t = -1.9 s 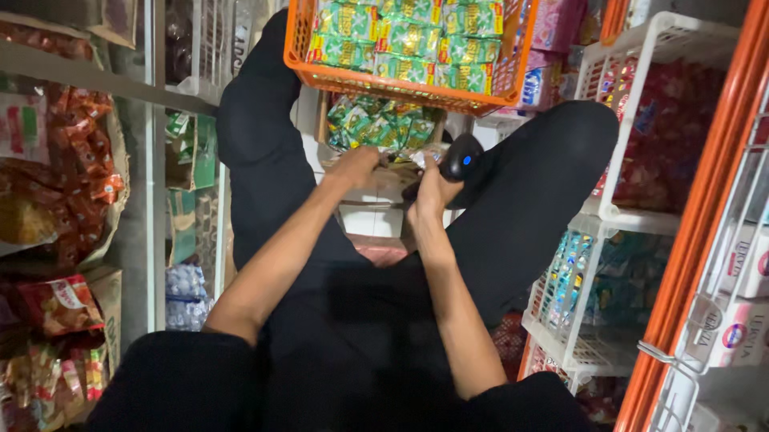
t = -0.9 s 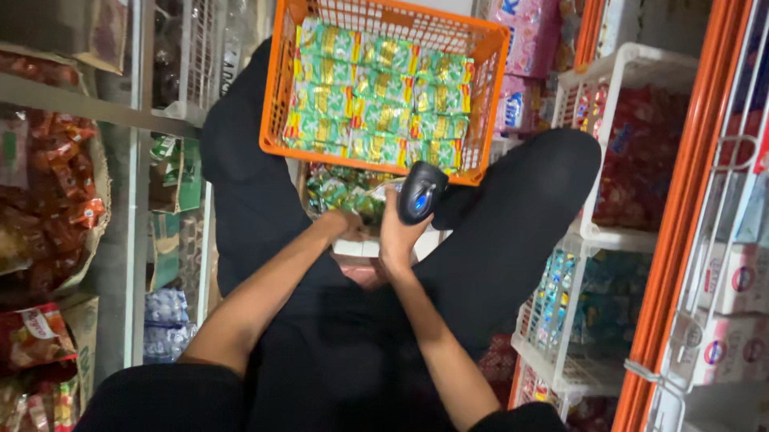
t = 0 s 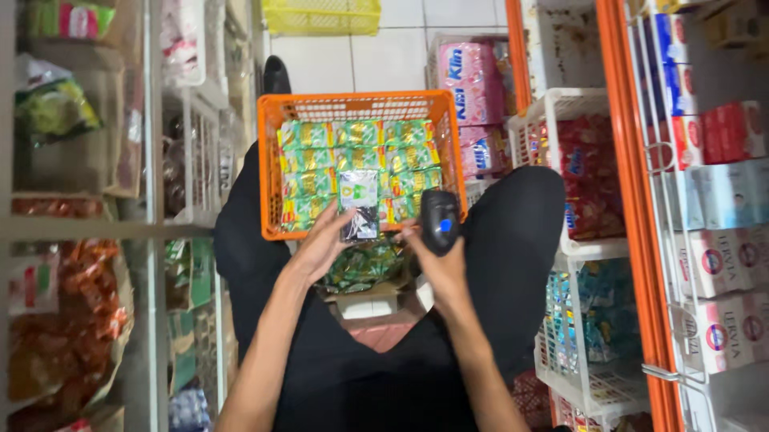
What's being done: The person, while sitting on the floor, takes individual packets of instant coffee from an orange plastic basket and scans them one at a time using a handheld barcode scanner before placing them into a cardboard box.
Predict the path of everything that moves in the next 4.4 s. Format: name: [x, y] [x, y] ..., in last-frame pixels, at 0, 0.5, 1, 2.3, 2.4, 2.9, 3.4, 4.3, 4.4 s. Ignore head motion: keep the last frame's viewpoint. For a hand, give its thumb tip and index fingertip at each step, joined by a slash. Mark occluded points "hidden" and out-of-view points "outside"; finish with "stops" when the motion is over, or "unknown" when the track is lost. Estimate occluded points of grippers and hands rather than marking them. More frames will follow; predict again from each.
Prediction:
black handheld barcode scanner: [439, 221] [505, 183] [490, 183] [359, 264] [360, 263] [344, 247] [349, 264] [366, 220] [396, 179]
green sachet: [358, 204] [418, 176] [421, 181] [397, 180] stops
green sachet: hidden hidden hidden hidden [344, 258] [335, 284] [263, 270] [298, 222] [332, 191]
left hand: [352, 210]/[353, 193] [424, 207]/[436, 179] [402, 211]/[430, 209] [352, 271]/[352, 269] [354, 279]/[354, 278] [335, 264]/[334, 249] [262, 259]/[273, 241] [288, 212]/[318, 211] [317, 168]/[347, 171]
right hand: [406, 232]/[409, 227] [467, 181]/[475, 182] [456, 187]/[466, 188] [373, 284]/[380, 269] [377, 279]/[380, 268] [337, 283]/[336, 265] [331, 286]/[337, 289] [351, 245]/[357, 236] [385, 200]/[388, 192]

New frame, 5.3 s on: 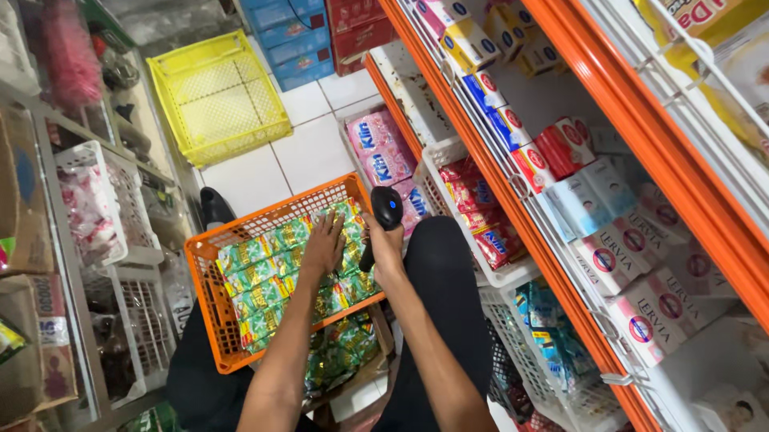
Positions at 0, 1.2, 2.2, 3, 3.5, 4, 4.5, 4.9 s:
black handheld barcode scanner: [386, 208] [334, 354] [314, 372] [311, 377] [329, 381] [330, 376] outside [320, 369]
green sachet: hidden [337, 378] [280, 353] [267, 344] [240, 278] [245, 261] stops
green sachet: hidden hidden hidden hidden hidden hidden [296, 377] [303, 394]
left hand: [346, 235]/[344, 212] [333, 399]/[335, 380] [215, 372]/[268, 345] [194, 364]/[242, 344] [253, 297]/[235, 283] [266, 341]/[253, 318] [302, 405]/[302, 393] [303, 383]/[309, 377]
right hand: [365, 215]/[365, 217] [324, 372]/[332, 361] [293, 397]/[296, 388] [296, 402]/[307, 390] [315, 404]/[327, 394] [320, 400]/[329, 389] outside/[336, 431] [316, 394]/[321, 372]

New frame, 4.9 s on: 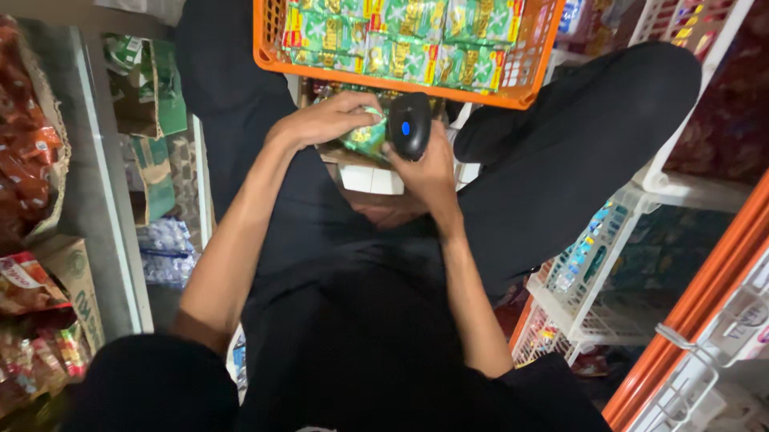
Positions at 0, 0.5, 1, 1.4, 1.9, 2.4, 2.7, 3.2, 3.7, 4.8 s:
black handheld barcode scanner: [408, 125] [407, 128] [379, 161] [372, 167] [398, 156] [510, 125] [521, 135] [506, 125] [503, 118] [452, 131]
green sachet: [365, 134] [374, 104] [338, 86] [348, 98] [356, 112] [431, 103] outside outside hidden outside
green sachet: hidden hidden hidden hidden hidden hidden hidden hidden [377, 117] [391, 151]
left hand: [374, 124]/[379, 122] [356, 71]/[394, 69] [258, 37]/[357, 40] [307, 50]/[386, 68] [329, 65]/[358, 105] [442, 146]/[479, 76] [470, 19]/outside [465, 7]/outside [383, 132]/[380, 119] [386, 140]/[387, 126]
right hand: [390, 146]/[408, 129] [366, 142]/[382, 130] [365, 182]/[374, 172] [354, 189]/[354, 177] [364, 173]/[381, 168] [470, 123]/[482, 116] [487, 124]/[481, 109] [467, 121]/[462, 111] [472, 116]/[477, 116] [414, 149]/[428, 140]

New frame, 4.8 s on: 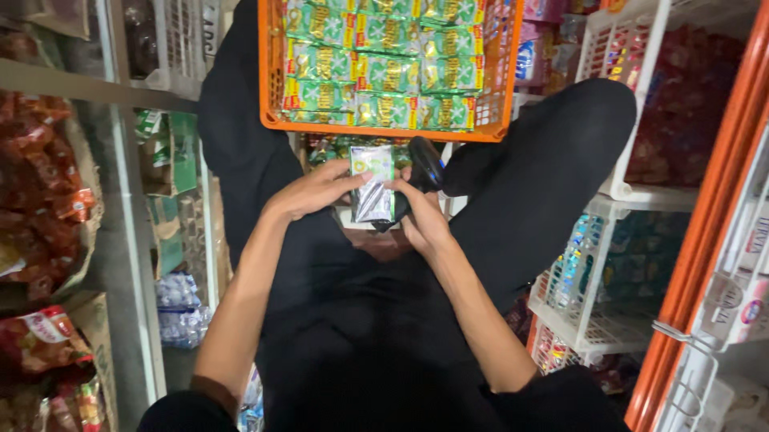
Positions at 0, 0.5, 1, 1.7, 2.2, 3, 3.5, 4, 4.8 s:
black handheld barcode scanner: [424, 164] [356, 188] [370, 183] [395, 174] [393, 174] [387, 172] [356, 209] [355, 222] [354, 225]
green sachet: [373, 184] [301, 103] [287, 126] [323, 78] [324, 70] [320, 70] [318, 65] stops
green sachet: hidden hidden hidden hidden hidden hidden hidden [391, 169] [406, 179]
left hand: [368, 175]/[367, 165] [295, 115]/[299, 99] [288, 124]/[285, 95] [347, 81]/[348, 66] [343, 115]/[343, 88] [335, 93]/[332, 76] [344, 135]/[343, 123] [389, 186]/[387, 166] [401, 169]/[405, 165]
right hand: [393, 182]/[404, 173] [346, 208]/[352, 202] [356, 201]/[364, 195] [373, 187]/[376, 188] [372, 187]/[375, 190] [368, 185]/[377, 185] [358, 231]/[369, 216] [365, 237]/[375, 228] [355, 244]/[359, 224]

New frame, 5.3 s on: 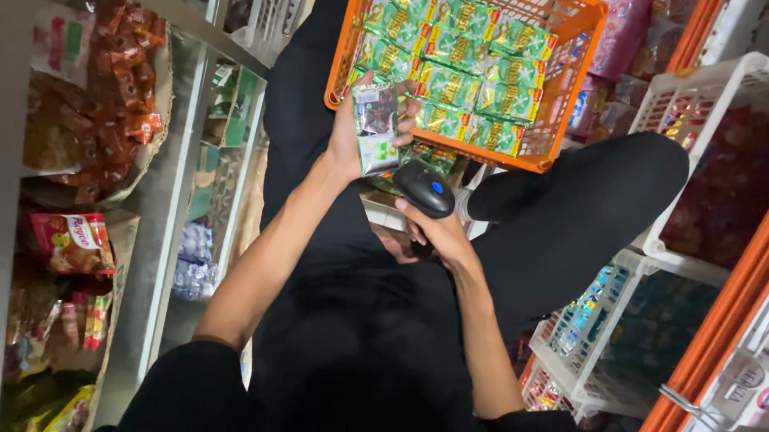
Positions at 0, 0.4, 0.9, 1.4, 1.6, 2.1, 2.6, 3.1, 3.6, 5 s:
black handheld barcode scanner: [424, 188] [446, 184] [452, 179] [447, 177] [448, 179] [448, 179] [453, 174] [443, 177] [430, 179] [511, 194]
green sachet: [376, 128] [399, 152] [408, 146] [411, 149] [408, 153] [408, 149] [415, 139] [406, 140] [405, 140] [561, 114]
left hand: [370, 72]/[413, 88] [410, 98]/[444, 118] [417, 92]/[452, 117] [421, 94]/[424, 134] [415, 91]/[424, 133] [416, 94]/[412, 130] [429, 121]/[451, 113] [401, 106]/[448, 122] [423, 142]/[430, 115] [540, 138]/[541, 98]
right hand: [399, 205]/[409, 220] [422, 194]/[429, 221] [427, 186]/[433, 214] [423, 183]/[427, 208] [423, 182]/[426, 203] [422, 185]/[433, 212] [426, 183]/[434, 209] [417, 189]/[423, 203] [409, 189]/[415, 189] [491, 191]/[489, 194]

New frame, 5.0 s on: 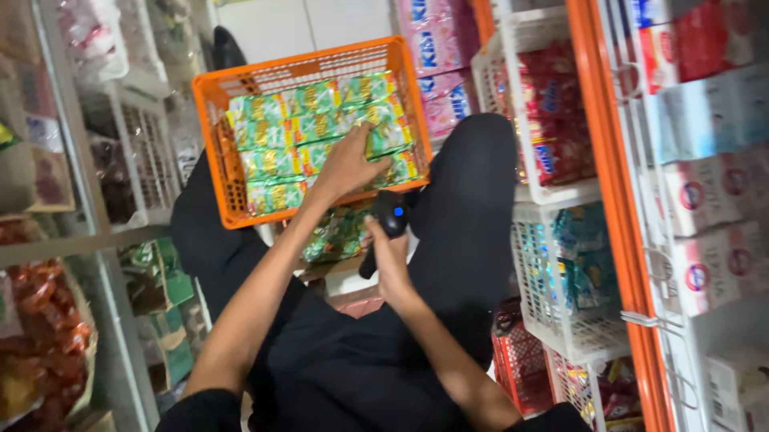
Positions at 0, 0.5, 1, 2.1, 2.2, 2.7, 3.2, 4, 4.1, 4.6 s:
black handheld barcode scanner: [389, 214] [393, 209] [393, 218] [355, 227] [352, 225] [368, 219] [343, 226] [335, 243] [333, 252] [390, 171]
green sachet: hidden hidden [303, 250] [330, 252] [322, 249] [317, 239] [261, 193] [285, 232] [304, 251] [351, 198]
left hand: [384, 159]/[368, 129] [379, 164]/[387, 139] [299, 268]/[308, 252] [320, 241]/[321, 219] [309, 236]/[305, 218] [273, 225]/[294, 214] [273, 213]/[268, 192] [279, 223]/[289, 209] [296, 258]/[318, 223] [337, 211]/[338, 194]
right hand: [371, 221]/[374, 224] [372, 216]/[375, 218] [377, 217]/[371, 223] [336, 252]/[343, 230] [331, 258]/[336, 236] [341, 242]/[358, 227] [318, 238]/[326, 231] [317, 258]/[321, 230] [323, 260]/[317, 228] [386, 193]/[385, 174]

